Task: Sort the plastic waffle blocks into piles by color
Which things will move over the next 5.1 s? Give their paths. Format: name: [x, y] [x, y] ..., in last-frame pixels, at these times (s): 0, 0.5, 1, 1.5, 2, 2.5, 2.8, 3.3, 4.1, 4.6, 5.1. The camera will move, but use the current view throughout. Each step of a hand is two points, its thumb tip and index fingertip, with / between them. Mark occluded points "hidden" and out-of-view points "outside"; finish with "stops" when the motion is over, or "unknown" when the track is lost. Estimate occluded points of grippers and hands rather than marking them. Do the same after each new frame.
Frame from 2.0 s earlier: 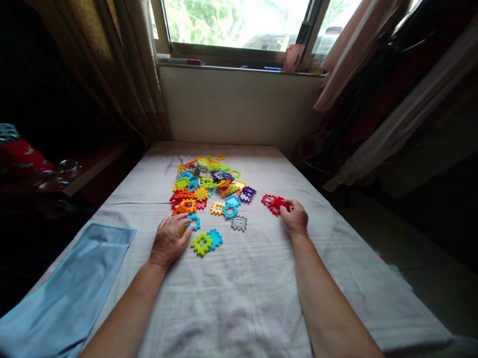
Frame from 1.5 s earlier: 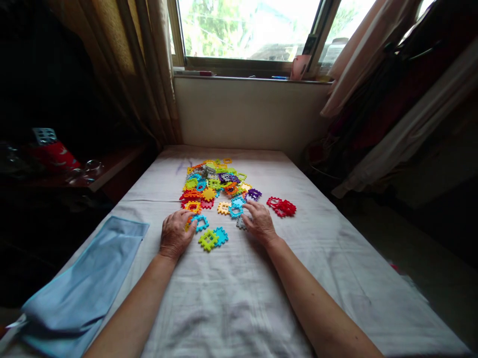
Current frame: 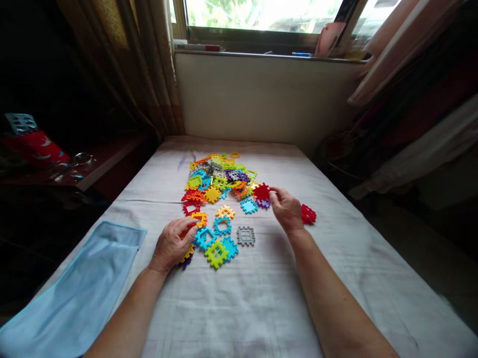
solid red waffle block: [261, 192] [304, 206] [300, 207] stops
red open-frame waffle block: [191, 208] [191, 208] [191, 208] [191, 208] [180, 200] [231, 213] [284, 211] [288, 209] stops
red window waffle block: hidden hidden hidden hidden hidden hidden hidden hidden [191, 197] [194, 196] [240, 204]
left hand: [197, 228]/[199, 223] [196, 228]/[198, 223] [194, 227]/[197, 220] [184, 211]/[181, 204] [177, 201]/[173, 202] [221, 213]/[220, 208] [194, 204]/[195, 200] [193, 205]/[194, 196] [186, 206]/[186, 199] [189, 201]/[189, 201] [226, 211]/[226, 206]
right hand: [272, 193]/[268, 190] [306, 201]/[304, 198] [244, 199]/[248, 192] [244, 206]/[240, 203] [246, 212]/[240, 209] [238, 212]/[236, 212] [287, 208]/[282, 210] [294, 201]/[291, 202] [253, 213]/[248, 214] [253, 211]/[249, 211] [247, 206]/[244, 207]

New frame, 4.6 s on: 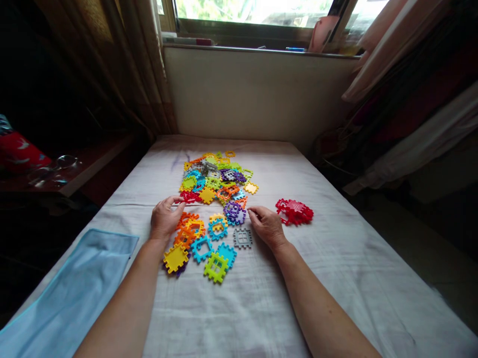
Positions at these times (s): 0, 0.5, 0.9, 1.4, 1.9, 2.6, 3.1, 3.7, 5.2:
red window waffle block: [187, 198] [235, 205] [278, 202] [277, 205] [277, 205] [277, 205] [277, 205] [277, 205] hidden
red waffle block: hidden [186, 197] [186, 197] [186, 197] [183, 201] [230, 209] [263, 206] [293, 204] hidden
red waffle block: hidden hidden hidden hidden hidden [188, 200] [188, 200] [190, 200] [276, 196]
left hand: [183, 204]/[183, 203] [222, 214]/[221, 208] [181, 204]/[182, 199] [179, 205]/[181, 201] [176, 209]/[176, 205] [226, 216]/[227, 207] [183, 207]/[185, 202] [186, 209]/[188, 202] [220, 212]/[219, 206]
right hand: [250, 212]/[245, 212] [243, 208]/[240, 208] [285, 199]/[284, 198] [288, 198]/[283, 192] [262, 203]/[257, 202] [235, 209]/[235, 199] unknown

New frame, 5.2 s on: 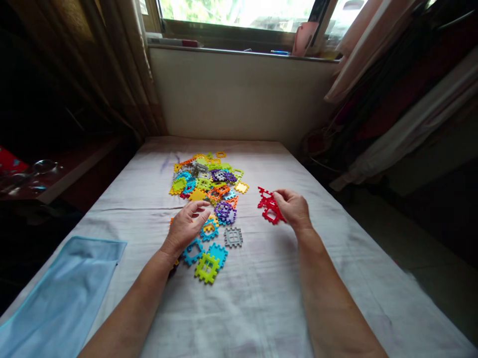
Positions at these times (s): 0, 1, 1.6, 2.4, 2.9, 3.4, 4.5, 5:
red window waffle block: hidden hidden hidden [187, 192] [185, 195] [232, 178] [263, 196] [263, 196]
lime green window waffle block: hidden [195, 251] [179, 208] stops
left hand: [210, 213]/[209, 207] [168, 202]/[171, 201] [149, 191]/[154, 194] stops
right hand: [272, 195]/[270, 197] [192, 268]/[191, 230] [184, 205]/[182, 197] [197, 191]/[195, 187] [184, 200]/[186, 200] [235, 174]/[233, 176] [188, 204]/[190, 200] [206, 184]/[209, 182]

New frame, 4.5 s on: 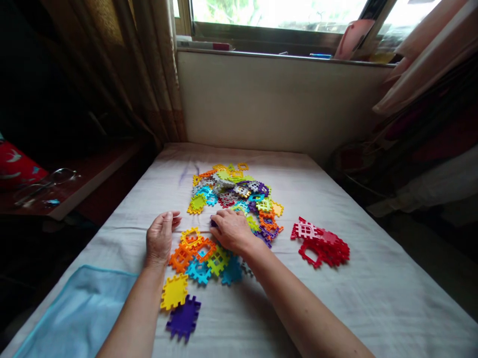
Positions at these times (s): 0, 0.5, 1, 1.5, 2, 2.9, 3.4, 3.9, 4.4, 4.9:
red window waffle block: hidden [226, 200] [222, 195] [290, 210] [304, 229] [297, 188] [293, 176] hidden hidden hidden
right hand: [211, 228]/[211, 222] [230, 203]/[232, 199] [226, 198]/[227, 200] [293, 202]/[287, 203] [299, 235]/[299, 217] [290, 193]/[293, 185] [288, 177]/[292, 174] [251, 180]/[249, 180] [226, 172]/[226, 171] [203, 191]/[210, 184]

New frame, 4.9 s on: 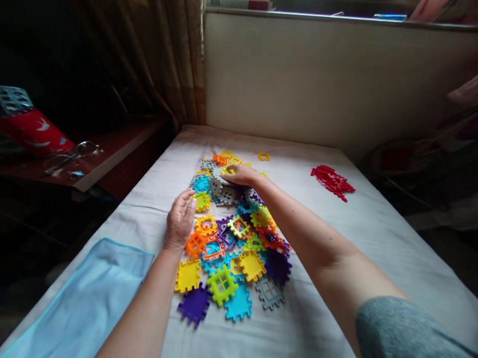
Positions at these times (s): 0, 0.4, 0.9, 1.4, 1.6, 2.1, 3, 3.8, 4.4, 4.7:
solid purple waffle block: [277, 266] [277, 266] [279, 268] [280, 269] [273, 285] [271, 290] [289, 285] [337, 261] [347, 271] [347, 271]
solid purple waffle block: [195, 303] [195, 303] [204, 286] hidden hidden hidden [211, 281] [209, 270] [195, 270] [240, 297]
lime green window waffle block: [222, 285] [222, 285] [221, 275] [233, 272] hidden hidden [234, 307] stops
gray window waffle block: [269, 292] [269, 292] [257, 281] [266, 283] stops
left hand: [193, 200]/[194, 193] [192, 200]/[193, 194] [220, 283]/[204, 236] [233, 271]/[226, 241] [244, 290]/[242, 257] [234, 282]/[235, 261] [195, 263]/[196, 247] [203, 276]/[198, 264] [185, 275]/[184, 264] [226, 298]/[222, 280]
right hand: [220, 177]/[226, 171] [246, 231]/[243, 212] [245, 294]/[249, 255] [293, 279]/[287, 256] [295, 282]/[285, 262] [288, 286]/[285, 270] [288, 291]/[287, 269] [332, 263]/[337, 249] [304, 286]/[292, 271] [285, 305]/[276, 282]

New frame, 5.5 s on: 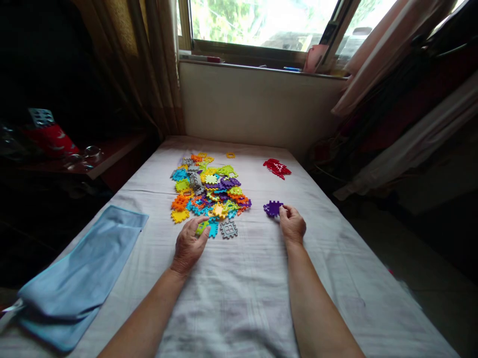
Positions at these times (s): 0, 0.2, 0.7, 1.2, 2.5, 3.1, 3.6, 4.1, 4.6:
solid purple waffle block: hidden hidden hidden hidden hidden hidden [220, 200] [219, 199] [270, 189]
left hand: [207, 227]/[208, 219] [207, 228]/[207, 219] [219, 231]/[221, 214] [205, 214]/[205, 206] [180, 193]/[180, 191] [180, 194]/[182, 193] stops
right hand: [283, 206]/[282, 207] [286, 208]/[286, 207] [258, 209]/[256, 201] [248, 207]/[246, 203] [260, 207]/[263, 197] [224, 199]/[226, 190] [234, 196]/[237, 201] [221, 202]/[221, 204] [276, 183]/[273, 187]

